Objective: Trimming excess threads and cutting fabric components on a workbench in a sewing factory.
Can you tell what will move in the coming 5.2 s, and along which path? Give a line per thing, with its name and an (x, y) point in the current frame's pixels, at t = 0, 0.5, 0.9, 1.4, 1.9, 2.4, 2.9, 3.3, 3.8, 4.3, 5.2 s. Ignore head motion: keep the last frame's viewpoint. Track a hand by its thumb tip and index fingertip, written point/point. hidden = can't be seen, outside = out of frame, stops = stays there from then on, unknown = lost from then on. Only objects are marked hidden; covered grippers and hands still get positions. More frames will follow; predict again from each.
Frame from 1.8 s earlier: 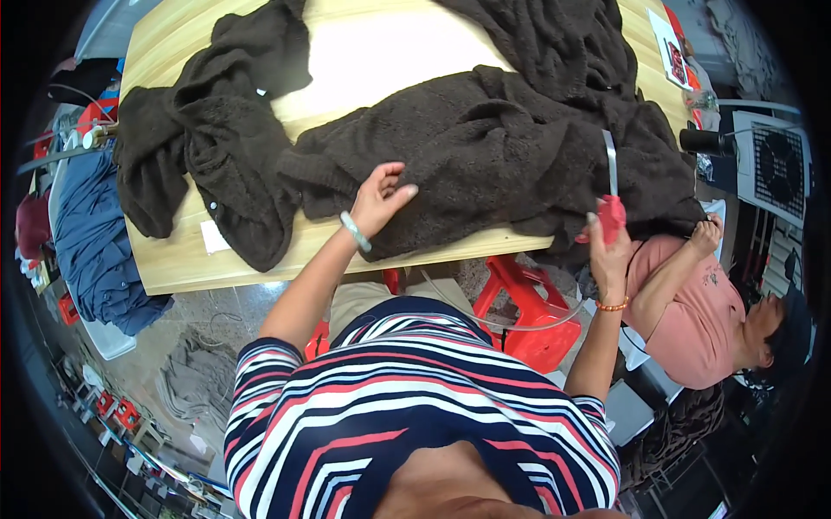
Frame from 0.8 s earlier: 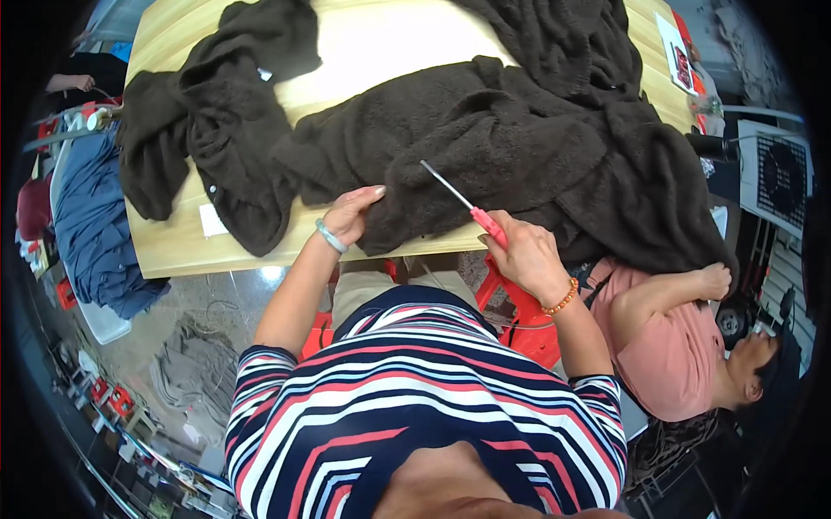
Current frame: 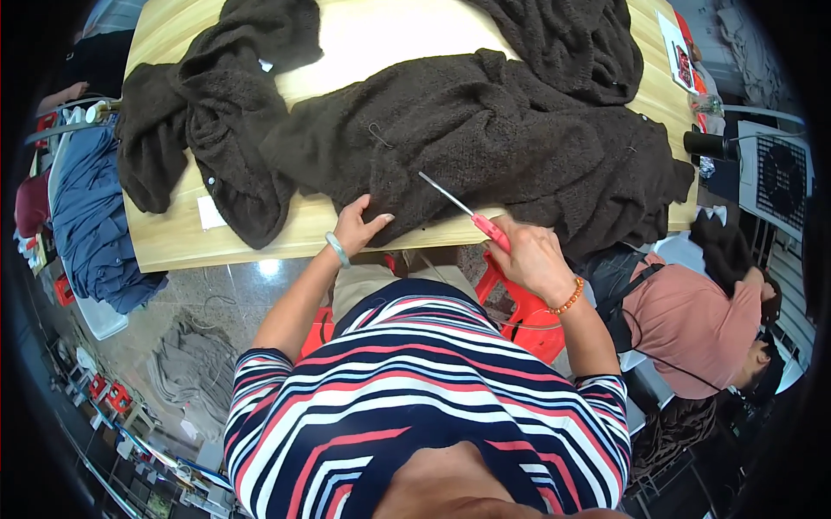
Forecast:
red air blow gun with metal nozzle: (487, 228) (459, 260) (464, 245) (465, 219) (419, 224) (653, 227) (576, 268) (563, 242) (497, 157) (585, 172) (496, 260)
dark brown fuzzy cardigan: (435, 143) (434, 142) (429, 138) (440, 130) (467, 136) (620, 161) (603, 142) stops
dark brown fuzzy cardigan: (236, 114) (236, 114) (236, 114) (236, 114) (236, 114) (236, 114) (236, 114) (236, 114) (236, 114) (220, 100) outside
dark brown fuzzy cardigan: (571, 42) (571, 42) (571, 42) (571, 42) (571, 42) (571, 42) outside outside outside (353, 9) (353, 9)
left hand: (386, 212)/(384, 201) (376, 188)/(380, 179) (371, 187)/(372, 179) (394, 146)/(383, 141) (394, 153)/(389, 140) (595, 199)/(610, 189) (550, 51)/(562, 29) (498, 30)/(482, 10) (426, 99)/(426, 83) (228, 112)/(201, 100) (296, 87)/(294, 55)
right hand: (490, 242)/(498, 230) (469, 274)/(477, 261) (476, 259)/(481, 244) (474, 235)/(483, 223) (434, 236)/(442, 229) (640, 221)/(663, 223) (563, 271)/(586, 255) (553, 249)/(569, 230) (488, 167)/(491, 137) (569, 169)/(576, 167) (479, 250)/(499, 235)

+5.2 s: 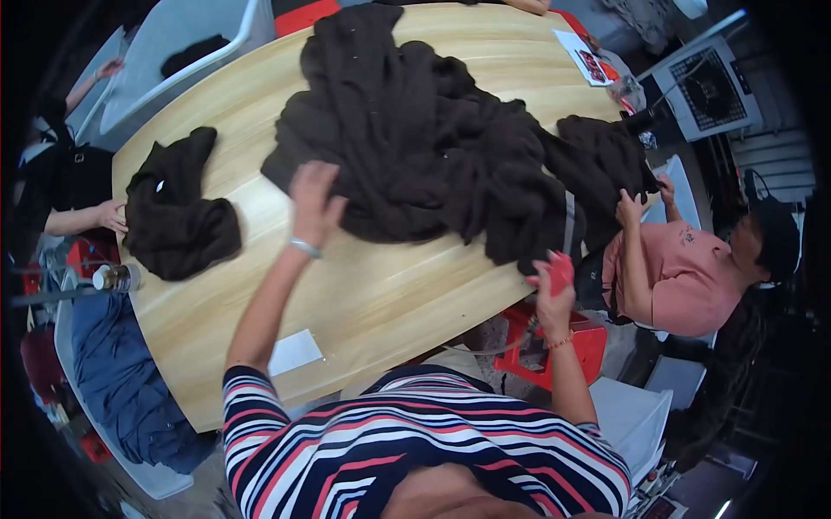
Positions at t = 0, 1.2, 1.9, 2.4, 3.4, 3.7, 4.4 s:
red air blow gun with metal nozzle: (560, 270) (541, 194) (540, 192) (507, 229) (490, 233) (493, 225) (477, 207)
dark brown fuzzy cardigan: (377, 123) (378, 146) (395, 151) (397, 157) (395, 153) (399, 143) (396, 137)
dark brown fuzzy cardigan: hidden (459, 224) (434, 256) stops
left hand: (334, 198)/(327, 167) (396, 309)/(396, 295) (438, 276)/(417, 252) (398, 219)/(391, 213) (392, 214)/(390, 209) (391, 196)/(386, 192) (384, 189)/(380, 197)
right hand: (545, 270)/(551, 251) (539, 203)/(534, 184) (538, 202)/(534, 189) (512, 239)/(504, 219) (498, 241)/(494, 228) (496, 236)/(490, 219) (483, 221)/(483, 210)

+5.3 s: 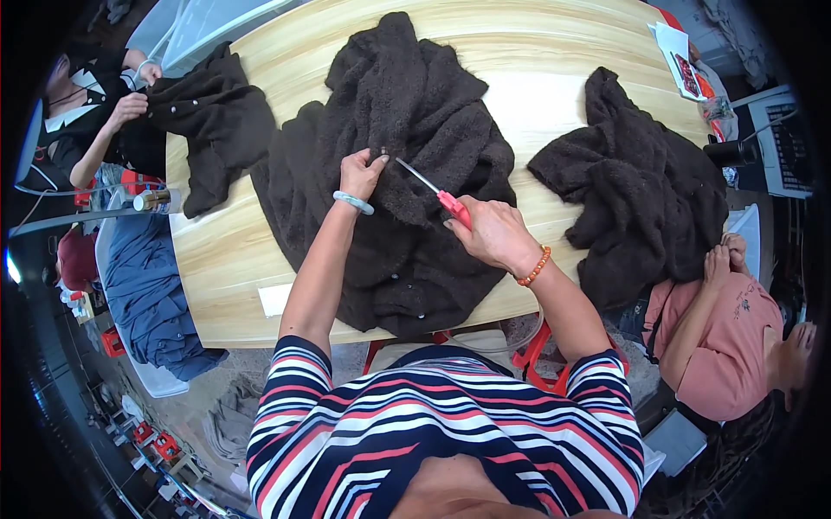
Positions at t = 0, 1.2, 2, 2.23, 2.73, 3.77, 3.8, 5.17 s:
red air blow gun with metal nozzle: (452, 206) (426, 241) (656, 47) (611, 25) (493, 227) (492, 189) (493, 193) (478, 266)
dark brown fuzzy cardigan: (403, 130) (391, 162) (399, 144) (420, 106) (436, 113) (435, 100) (436, 101) (426, 117)
left hand: (386, 157)/(385, 159) (369, 259)/(373, 238) (279, 198)/(293, 181) (379, 136)/(390, 128) (416, 147)/(420, 143) (447, 124)/(446, 120) (447, 127)/(446, 123) (401, 195)/(403, 188)
right hand: (453, 224)/(463, 212) (420, 262)/(418, 226) (623, 56)/(627, 29) (596, 39)/(605, 36) (494, 243)/(504, 226) (492, 205)/(504, 194) (496, 206)/(508, 196) (484, 277)/(493, 264)

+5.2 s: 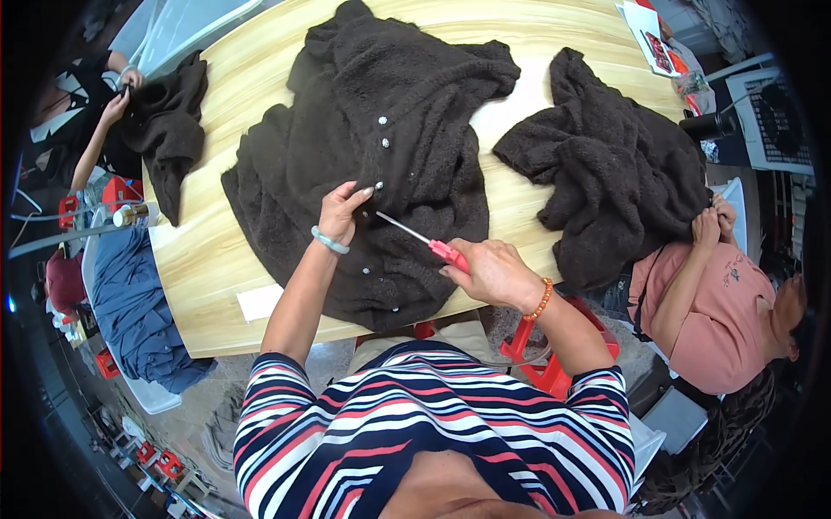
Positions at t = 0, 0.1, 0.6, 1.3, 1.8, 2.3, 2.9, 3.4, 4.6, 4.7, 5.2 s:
red air blow gun with metal nozzle: (447, 253) (457, 238) (460, 255) (530, 238) (537, 218) (466, 238) (461, 246) (421, 224) (424, 233) (434, 235) (406, 237)
dark brown fuzzy cardigan: (390, 110) (392, 109) (391, 116) (387, 88) (276, 76) (241, 143) stops
dark brown fuzzy cardigan: (364, 253) (364, 253) (364, 253) (364, 253) (364, 253) (341, 213) (352, 212) stops
left hand: (367, 189)/(368, 182) (371, 189)/(374, 182) (374, 171)/(372, 161) (433, 126)/(429, 91) (162, 64)/(157, 58) (392, 241)/(386, 213) (410, 225)/(404, 196) (413, 226)/(404, 202) (433, 256)/(423, 232) (422, 252)/(409, 231) (401, 239)/(389, 219)
right hand: (453, 263)/(462, 250) (458, 261)/(468, 249) (467, 270)/(474, 256) (521, 248)/(524, 232) (525, 230)/(532, 221) (463, 249)/(476, 239) (459, 257)/(476, 247) (429, 240)/(446, 231) (429, 245)/(442, 235) (437, 249)/(448, 235) (415, 251)/(430, 239)

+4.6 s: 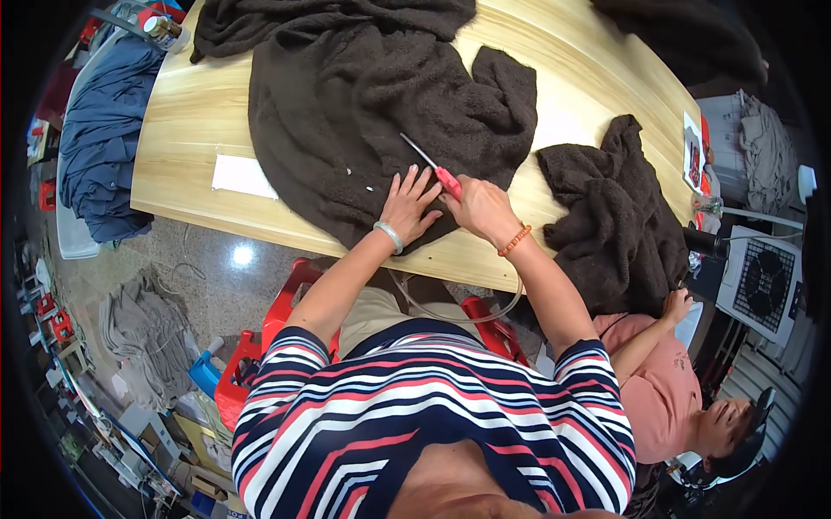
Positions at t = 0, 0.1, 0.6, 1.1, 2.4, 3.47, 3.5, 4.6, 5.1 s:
red air blow gun with metal nozzle: (448, 182) (455, 188) (429, 177) (463, 217) (466, 236) (409, 226) (406, 224) (465, 213) (570, 245)
dark brown fuzzy cardigan: (383, 130) (383, 128) (382, 127) (374, 129) (382, 130) (379, 133) (379, 133) (388, 109) (543, 133)
left hand: (434, 213)/(437, 186) (428, 202)/(427, 176) (411, 181)/(411, 158) (353, 221)/(338, 197) (381, 204)/(388, 185) (369, 196)/(359, 167) (366, 197)/(356, 169) (419, 214)/(418, 167) (592, 142)/(610, 119)
right hand: (447, 194)/(461, 193) (453, 202)/(467, 196) (431, 193)/(449, 190) (459, 231)/(470, 221) (464, 248)/(474, 236) (419, 240)/(434, 235) (418, 240)/(432, 234) (475, 227)/(483, 228) (555, 256)/(562, 237)

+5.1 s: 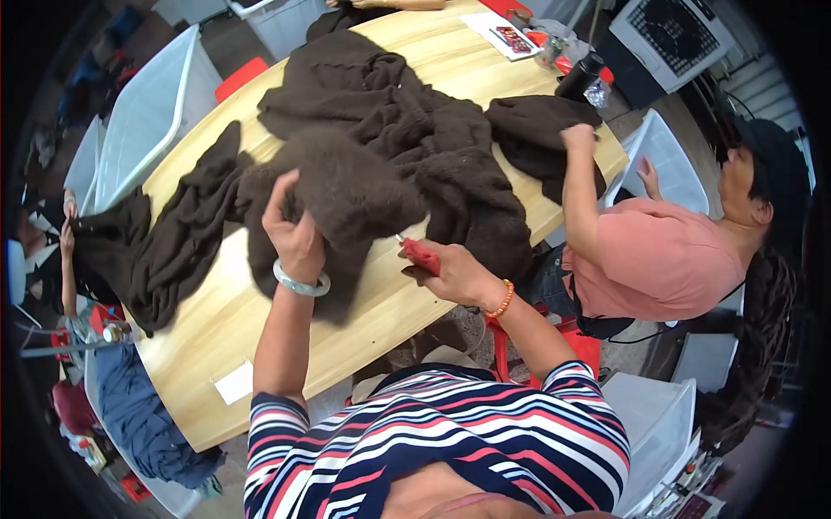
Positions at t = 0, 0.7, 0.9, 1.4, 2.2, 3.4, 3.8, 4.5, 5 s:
red air blow gun with metal nozzle: (418, 254) (525, 235) (534, 257) (495, 266) (419, 274) (389, 299) (406, 310) (378, 317) (368, 318)
dark brown fuzzy cardigan: (331, 208) (520, 128) (541, 119) (478, 167) stops
dark brown fuzzy cardigan: (344, 91) (344, 91) (344, 91) (339, 97) (288, 249) (276, 273) (273, 276) (284, 277) (287, 279)
left hand: (314, 206)/(306, 178) (511, 87)/(515, 51) (584, 64)/(582, 39) (369, 151)/(366, 129) (243, 327)/(243, 324) (339, 291)/(343, 287) (365, 273)/(364, 272) (310, 344)/(298, 331) (339, 336)/(320, 308)
right hand: (413, 275)/(407, 257) (498, 234)/(497, 219) (510, 254)/(510, 239) (480, 267)/(479, 254) (408, 282)/(410, 269) (390, 312)/(400, 305) (408, 320)/(412, 311) (383, 325)/(382, 314) (377, 328)/(382, 316)

